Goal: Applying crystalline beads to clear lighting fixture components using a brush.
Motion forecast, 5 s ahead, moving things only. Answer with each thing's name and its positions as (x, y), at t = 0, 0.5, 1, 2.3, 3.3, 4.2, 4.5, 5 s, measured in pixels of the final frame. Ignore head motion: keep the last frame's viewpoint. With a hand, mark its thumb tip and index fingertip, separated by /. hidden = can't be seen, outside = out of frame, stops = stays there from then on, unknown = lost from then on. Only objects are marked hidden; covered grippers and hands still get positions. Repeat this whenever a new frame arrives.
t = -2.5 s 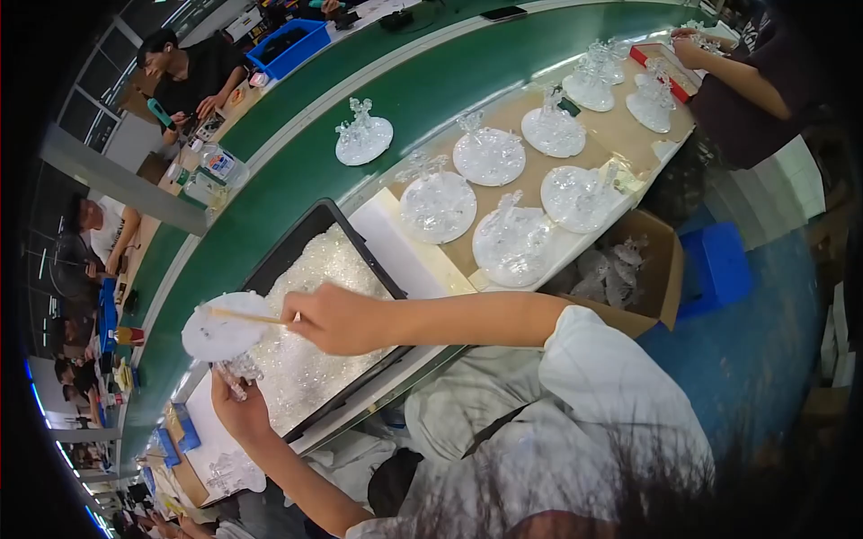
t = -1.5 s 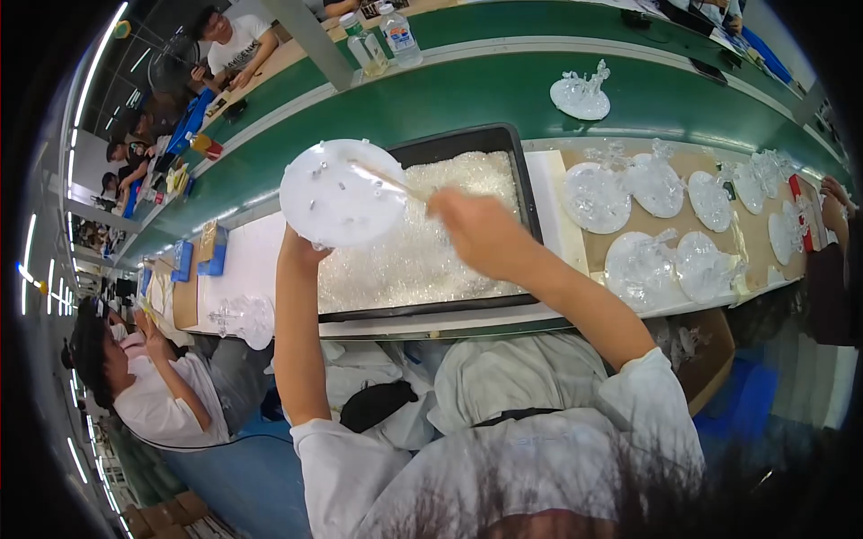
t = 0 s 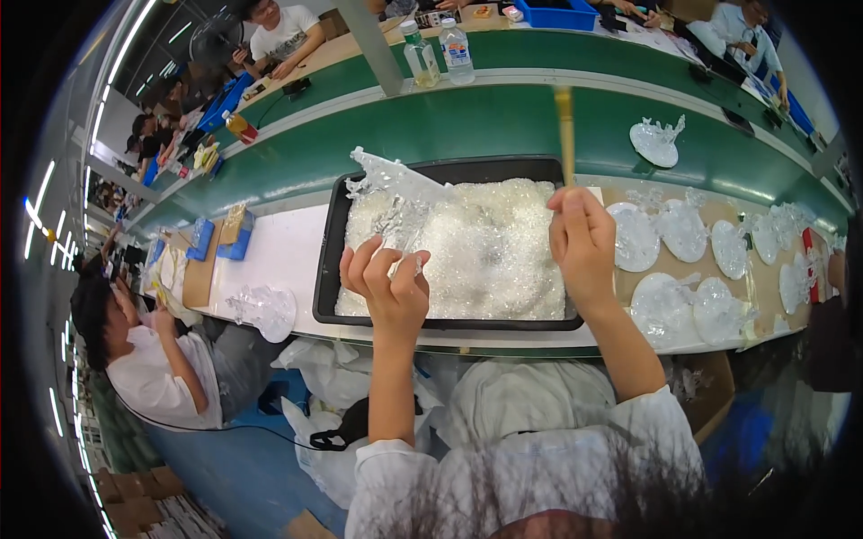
wooden-handled paintbrush: (568, 151) (472, 156) (496, 139) hidden (618, 127) (569, 195) (587, 163) (563, 236)
clear ornament with round base: (395, 205) (380, 185) (401, 165) (402, 208) (474, 215) (478, 231) (492, 223) (490, 227)
left hand: (414, 247)/(411, 252) (391, 237)/(407, 244) (389, 234)/(387, 239) (376, 171)/(410, 162) (439, 239)/(436, 224) (447, 250)/(447, 248) (459, 243)/(464, 240) (459, 244)/(457, 240)
right hand: (534, 220)/(521, 225) (539, 167)/(521, 180) (515, 171)/(505, 182) (549, 150)/(543, 144) (610, 195)/(610, 164) (714, 261)/(712, 250) (628, 184)/(610, 176) (654, 215)/(632, 241)

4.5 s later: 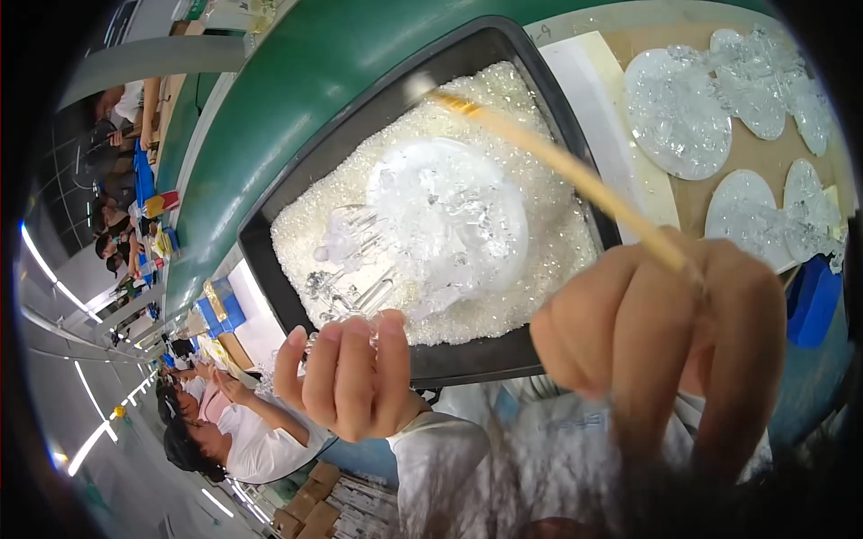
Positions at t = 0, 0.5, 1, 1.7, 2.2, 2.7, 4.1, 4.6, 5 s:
wooden-handled paintbrush: (566, 168) (528, 411) (526, 419) (541, 432) (610, 235) (646, 245) (668, 332) (686, 344) (683, 364)
clear ornament with round base: (425, 232) (426, 236) (426, 232) (422, 245) (426, 254) (423, 251) (425, 261) (411, 247) (405, 256)
left hand: (388, 309)/(389, 313) (389, 308)/(379, 317) (396, 311)/(386, 319) (386, 332)/(376, 345) (387, 344)/(383, 360) (376, 330)/(381, 337) (366, 337)/(370, 344) (352, 331)/(348, 336) (351, 331)/(336, 334)
right hand: (772, 362)/(666, 480) outside (779, 477)/(707, 500) (777, 452)/(724, 482) (830, 374)/(821, 373) (812, 425)/(786, 342) (762, 374)/(809, 345) (697, 348)/(762, 352) (708, 384)/(776, 362)

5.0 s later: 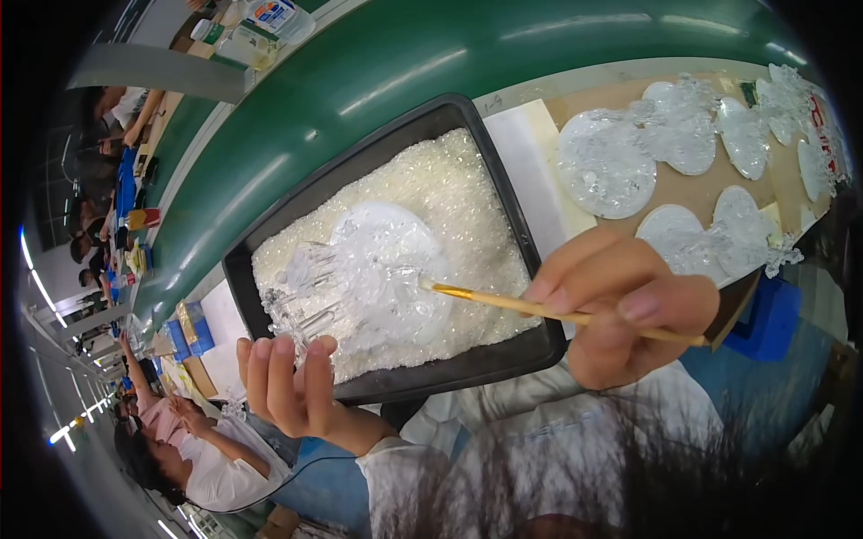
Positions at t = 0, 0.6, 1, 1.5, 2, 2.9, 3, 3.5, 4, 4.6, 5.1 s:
wooden-handled paintbrush: (564, 314) (531, 347) (518, 337) (574, 333) (542, 345) (535, 340) (515, 335) (526, 363) (484, 323) (519, 306) (546, 185)
clear ornament with round base: (371, 280) (367, 275) (362, 273) (357, 268) (407, 283) (406, 281) (405, 281) (383, 289) (382, 290) (375, 295) (410, 302)
left hand: (324, 338)/(311, 340) (320, 336)/(312, 342) (321, 331)/(311, 340) (323, 346)/(338, 352) (352, 353)/(389, 376) (353, 348)/(383, 371) (355, 347)/(387, 375) (344, 343)/(378, 377) (325, 352)/(369, 372) (321, 349)/(363, 371) (360, 355)/(388, 387)
right hand: (594, 333)/(635, 299) (535, 361)/(558, 343) (525, 357)/(543, 338) (684, 349)/(704, 322) (623, 378)/(648, 349) (580, 390)/(645, 366) (558, 380)/(618, 359) (615, 435)/(650, 412) (521, 371)/(553, 368) (578, 415)/(611, 357) (665, 107)/(604, 51)

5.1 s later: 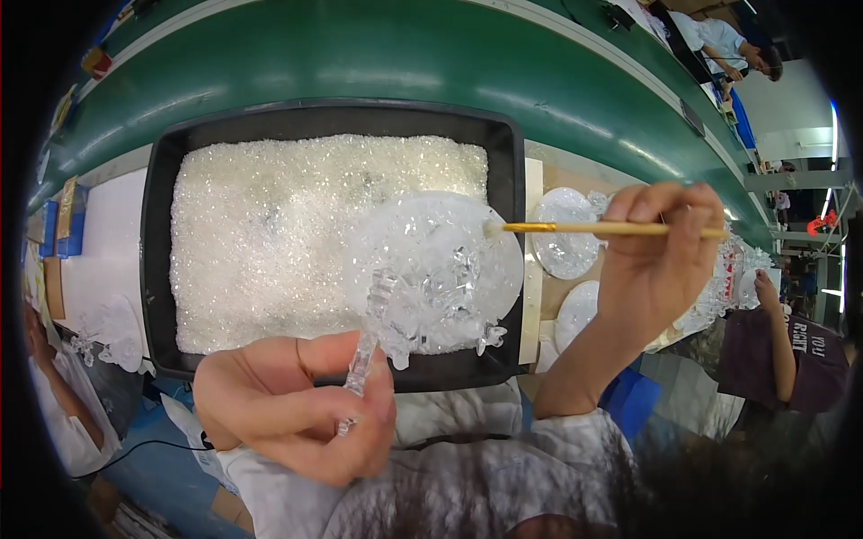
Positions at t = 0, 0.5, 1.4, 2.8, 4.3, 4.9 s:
wooden-handled paintbrush: (607, 229) (615, 220) (597, 246) hidden (505, 186) (430, 223)
clear ornament with round base: (429, 280) (439, 285) (335, 243) (228, 244) (344, 32) (456, 27)
left hand: (338, 325)/(357, 375) (340, 328)/(367, 387) (235, 195)/(255, 185) (185, 180)/(225, 161) (361, 5)/(360, 4) (56, 292)/(52, 236)
right hand: (708, 222)/(693, 181) (692, 175)/(669, 148) (638, 324)/(625, 269) (514, 283)/(503, 247) (505, 239)/(474, 230) (452, 275)/(430, 254)

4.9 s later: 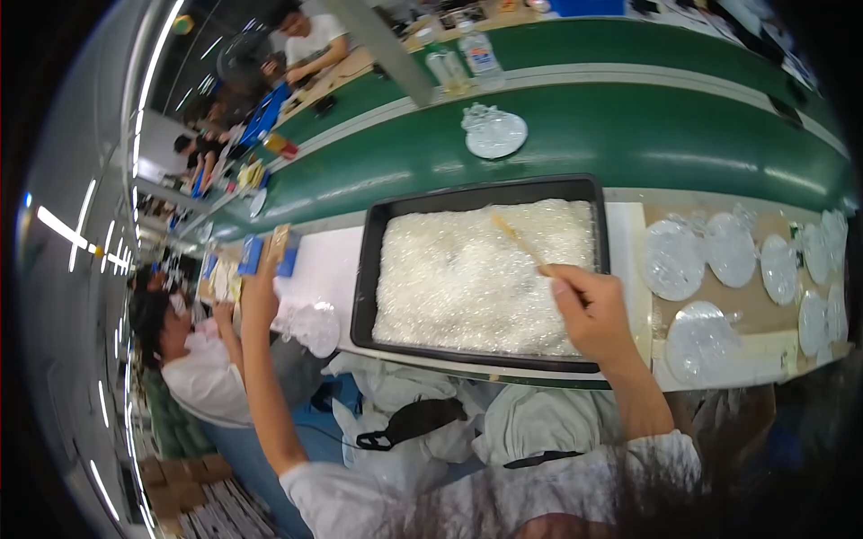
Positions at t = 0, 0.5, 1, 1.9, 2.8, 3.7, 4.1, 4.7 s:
wooden-handled paintbrush: (531, 252) (508, 273) (526, 265) (586, 294) (584, 299) (560, 298) (570, 301) (578, 334)
clear ornament with round base: (310, 326) (306, 331) (300, 236) (484, 239) (494, 237) (515, 247) (513, 242) (525, 239)
left hand: (259, 292)/(263, 256) (285, 330)/(282, 315) (253, 258)/(244, 239) (449, 233)/(432, 208) (466, 239)/(451, 218) (455, 291)/(449, 250) (459, 278)/(446, 245) (452, 281)/(430, 238)
right hand: (548, 285)/(536, 274) (534, 296)/(523, 284) (545, 299)/(533, 281) (638, 319)/(622, 298) (617, 311)/(606, 309) (527, 300)/(531, 283) (535, 290)/(536, 280) (548, 305)/(535, 301)

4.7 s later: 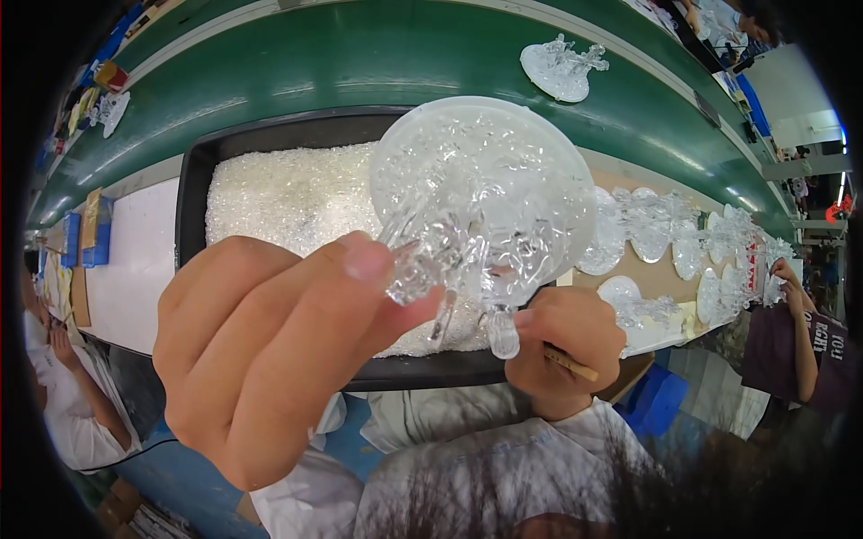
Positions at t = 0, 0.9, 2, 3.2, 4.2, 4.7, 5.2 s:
wooden-handled paintbrush: (566, 361) (563, 344) (536, 336) hidden (519, 363) (522, 362) (533, 356)
clear ornament with round base: (475, 209) (444, 187) (414, 185) (377, 194) (386, 200) (403, 203) (418, 201)
left hand: (372, 298)/(361, 245) (326, 222)/(300, 178) (287, 180)/(252, 145) (228, 215)/(178, 209) (238, 214)/(188, 201) (255, 226)/(201, 209) (281, 238)/(213, 220)
right hand: (502, 308)/(504, 317) (518, 297)/(529, 295) (484, 300)/(507, 290) (482, 314)/(499, 304) (491, 307)/(500, 302) (483, 312)/(497, 303) (478, 311)/(499, 303)

